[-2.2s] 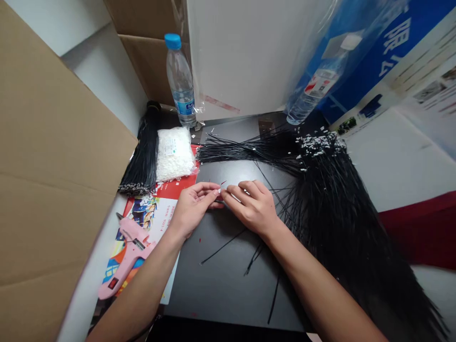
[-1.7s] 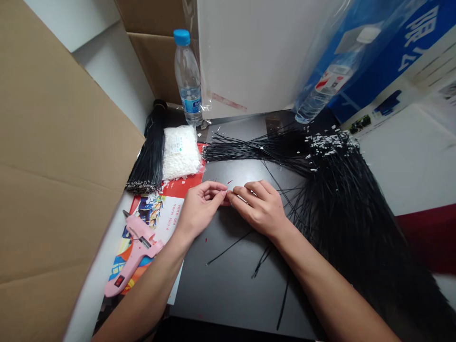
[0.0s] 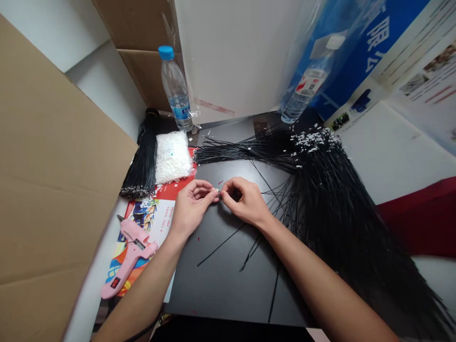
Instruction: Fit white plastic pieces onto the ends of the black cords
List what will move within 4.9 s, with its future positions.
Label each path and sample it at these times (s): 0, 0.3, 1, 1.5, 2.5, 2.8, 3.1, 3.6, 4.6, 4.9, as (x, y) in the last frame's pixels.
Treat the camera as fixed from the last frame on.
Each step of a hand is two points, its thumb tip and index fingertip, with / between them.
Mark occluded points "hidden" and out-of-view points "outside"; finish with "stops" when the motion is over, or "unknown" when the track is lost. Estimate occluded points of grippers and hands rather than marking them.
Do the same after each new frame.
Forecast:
black cord: (222, 191) (266, 192) (263, 192) (265, 191) (262, 192) (265, 192) (270, 192) (270, 192) (265, 192) (263, 193)
left hand: (220, 191)/(211, 188) (220, 191)/(209, 188) (219, 189)/(203, 192) (220, 190)/(214, 186) (217, 184)/(213, 187) (214, 183)/(211, 186) (218, 189)/(216, 189) stops

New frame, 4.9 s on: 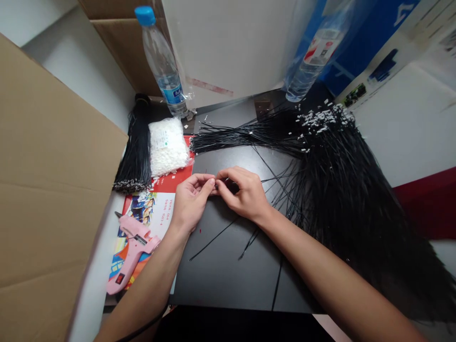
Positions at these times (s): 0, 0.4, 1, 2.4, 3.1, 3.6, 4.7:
black cord: (267, 181) (270, 180) (217, 177) hidden hidden hidden hidden
left hand: (220, 179)/(213, 179) (221, 178)/(215, 178) (205, 175)/(208, 171) (156, 189)/(165, 185) (161, 180)/(164, 183) (169, 177)/(171, 180) (199, 164)/(198, 167)
right hand: (219, 182)/(216, 184) (221, 182)/(218, 181) (231, 173)/(233, 179) (254, 151)/(252, 154) (210, 137)/(211, 142) (212, 140)/(209, 142) (216, 117)/(209, 120)

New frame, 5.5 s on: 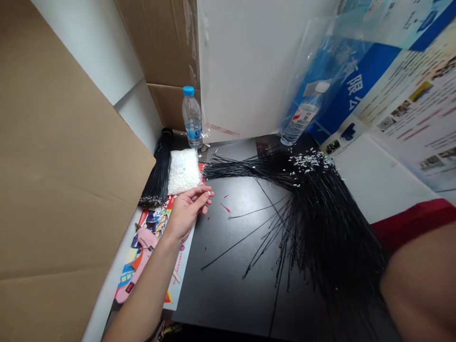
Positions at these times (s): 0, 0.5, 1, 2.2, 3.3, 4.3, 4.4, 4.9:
black cord: (224, 179) (227, 196) (226, 199) (227, 204) (227, 205) stops
small white plastic connector: (210, 193) (216, 196) (222, 199) (224, 202) (224, 202) (224, 205) stops
left hand: (213, 193)/(211, 189) (217, 195)/(216, 194) (224, 200)/(222, 198) (228, 203)/(223, 198) (226, 204)/(223, 200) (226, 207)/(223, 204) stops

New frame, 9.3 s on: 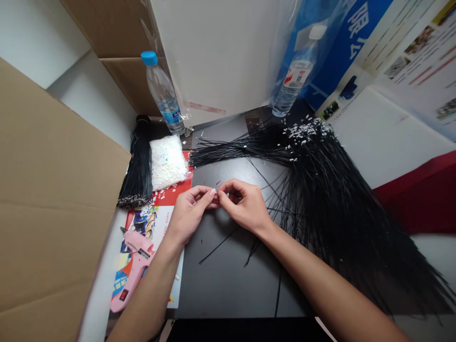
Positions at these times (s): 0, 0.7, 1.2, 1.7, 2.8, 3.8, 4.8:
black cord: (218, 192) (218, 192) (218, 190) (218, 191) (386, 120) hidden hidden
small white plastic connector: (214, 191) (215, 191) (216, 189) (215, 190) (376, 122) hidden hidden
left hand: (221, 191)/(217, 195) (222, 192)/(217, 195) (221, 190)/(216, 194) (221, 190)/(217, 194) (161, 200)/(163, 194) (168, 193)/(173, 194) (196, 193)/(196, 191)
right hand: (220, 193)/(217, 195) (221, 194)/(219, 198) (220, 193)/(217, 195) (221, 193)/(221, 196) (344, 127)/(345, 130) (189, 157)/(191, 161) (229, 22)/(226, 31)

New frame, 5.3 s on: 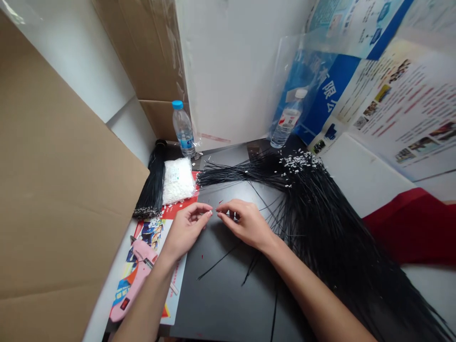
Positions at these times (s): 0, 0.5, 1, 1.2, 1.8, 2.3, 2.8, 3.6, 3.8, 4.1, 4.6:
black cord: (217, 212) (219, 213) (219, 212) (218, 212) (218, 215) (218, 217) (220, 216) (220, 217) (221, 217) stops
small white plastic connector: (212, 212) (215, 213) (215, 211) (215, 211) (215, 213) (216, 215) (217, 214) (218, 215) (220, 217) stops
left hand: (214, 213)/(212, 210) (217, 213)/(213, 212) (217, 210)/(215, 211) (218, 212)/(214, 211) (218, 213)/(216, 213) (219, 213)/(216, 214) (220, 214)/(215, 213) (222, 215)/(217, 214) (222, 217)/(220, 215) stops
right hand: (220, 214)/(216, 214) (221, 215)/(217, 217) (221, 214)/(218, 219) (220, 215)/(217, 218) (220, 217)/(218, 219) (220, 218)/(218, 221) (221, 219)/(218, 221) (221, 219)/(221, 223) (222, 221)/(223, 225) (221, 221)/(223, 225) (223, 225)/(222, 229)

